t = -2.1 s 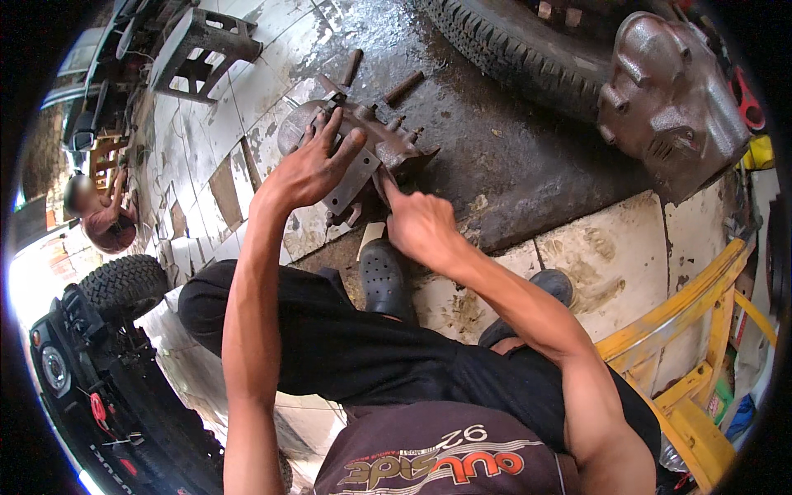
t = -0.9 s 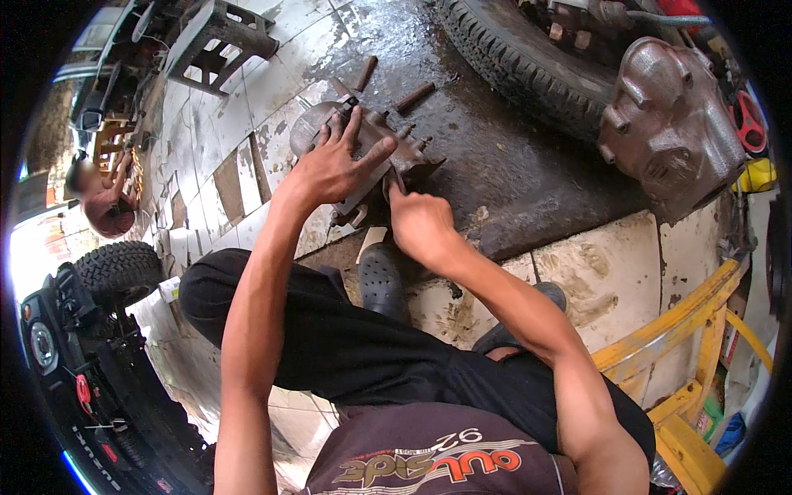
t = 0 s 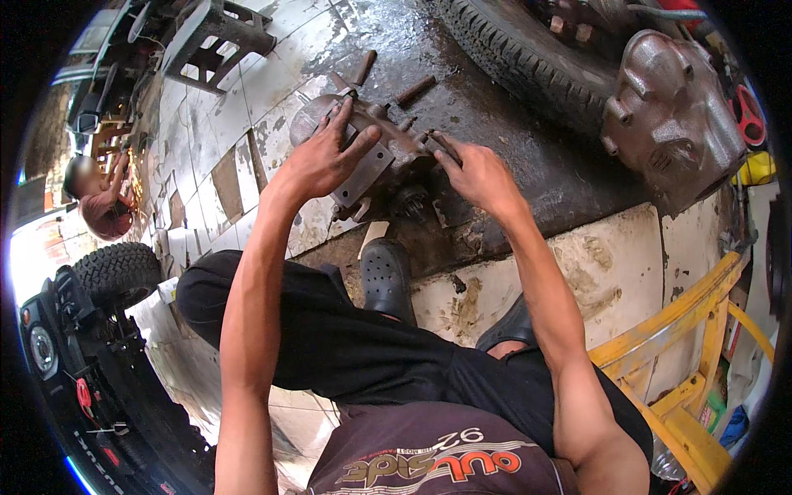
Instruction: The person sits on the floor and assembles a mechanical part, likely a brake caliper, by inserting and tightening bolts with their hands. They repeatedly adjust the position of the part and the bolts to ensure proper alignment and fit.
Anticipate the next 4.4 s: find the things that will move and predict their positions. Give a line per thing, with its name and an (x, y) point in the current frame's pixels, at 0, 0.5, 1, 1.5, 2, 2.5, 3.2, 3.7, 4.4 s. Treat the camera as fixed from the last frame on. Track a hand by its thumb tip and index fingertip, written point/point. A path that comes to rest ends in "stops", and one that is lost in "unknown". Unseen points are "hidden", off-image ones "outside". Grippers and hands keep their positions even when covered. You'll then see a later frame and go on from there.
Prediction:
rolled brown sandpaper: (445, 147) (404, 169) (404, 168) (404, 170) (404, 174) (403, 176) (402, 170) (429, 135) hidden
left hand: (380, 134)/(343, 102) (375, 146)/(341, 108) (378, 144)/(339, 102) (373, 145)/(335, 104) (367, 143)/(338, 106) (357, 150)/(326, 110) (356, 144)/(335, 108) (363, 140)/(326, 107) (367, 137)/(324, 108)
right hand: (439, 154)/(445, 134) (408, 205)/(401, 161) (413, 194)/(402, 162) (408, 191)/(404, 181) (411, 194)/(403, 171) (415, 199)/(398, 158) (418, 203)/(397, 156) (428, 161)/(422, 138) (421, 174)/(409, 145)

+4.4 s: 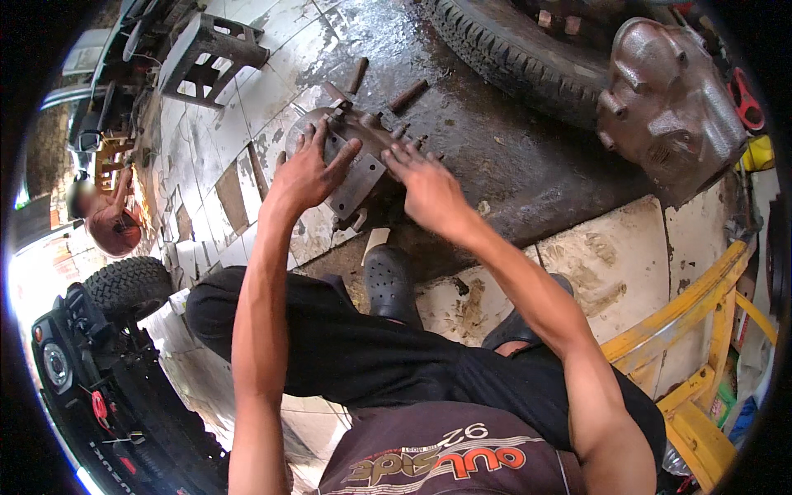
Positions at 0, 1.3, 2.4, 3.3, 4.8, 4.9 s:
rolled brown sandpaper: hidden (440, 153) (407, 150) (409, 149) (410, 148) (417, 153)
left hand: (359, 149)/(317, 120) (367, 193)/(314, 127) stops
right hand: (416, 180)/(403, 152) (440, 162)/(439, 145) (420, 170)/(404, 149) (420, 168)/(413, 167) (402, 148)/(412, 161) (403, 148)/(417, 165)

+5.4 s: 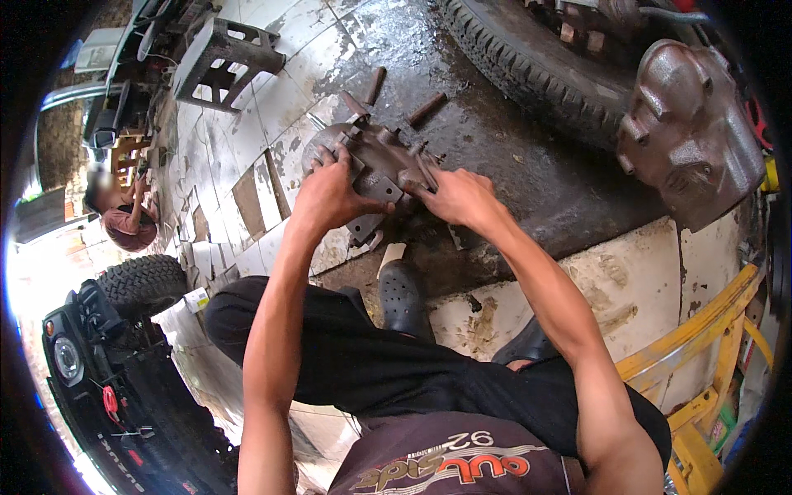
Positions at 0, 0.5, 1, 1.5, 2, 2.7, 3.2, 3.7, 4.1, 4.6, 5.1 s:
rolled brown sandpaper: (424, 172) (425, 164) (453, 155) (430, 177) (430, 168) (452, 136) (437, 168) (443, 163) (430, 161) (432, 172) (433, 168)
right hand: (409, 184)/(422, 165) (423, 167)/(432, 167) (450, 158)/(450, 148) (452, 194)/(438, 179) (451, 184)/(450, 179) (445, 150)/(465, 148) (459, 181)/(428, 161) (466, 167)/(433, 156) (460, 174)/(425, 157) (458, 199)/(434, 159) (464, 201)/(432, 160)

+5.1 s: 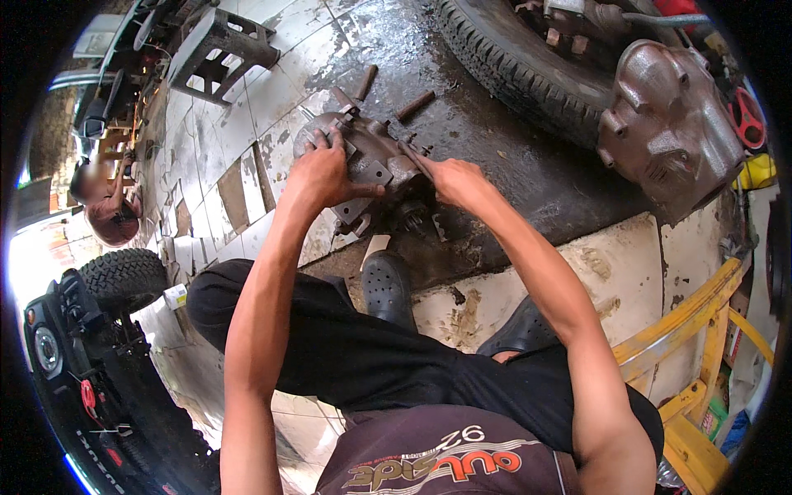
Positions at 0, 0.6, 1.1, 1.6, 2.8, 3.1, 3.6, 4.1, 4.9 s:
rolled brown sandpaper: (416, 161) (418, 164) (421, 176) (425, 172) (413, 171) (413, 172) (415, 160) (417, 163) (474, 156)
left hand: (377, 199)/(328, 127) (379, 212)/(343, 117) (376, 214)/(342, 119) (375, 213)/(345, 117) (373, 212)/(345, 119) (377, 212)/(350, 120) (380, 209)/(352, 117) (378, 211)/(352, 116) (375, 210)/(342, 119)
right hand: (446, 193)/(415, 154) (441, 192)/(416, 159) (439, 202)/(417, 171) (426, 217)/(413, 192) (423, 205)/(410, 177) (432, 191)/(415, 164) (427, 180)/(428, 178) (433, 182)/(419, 167) (458, 157)/(454, 149)

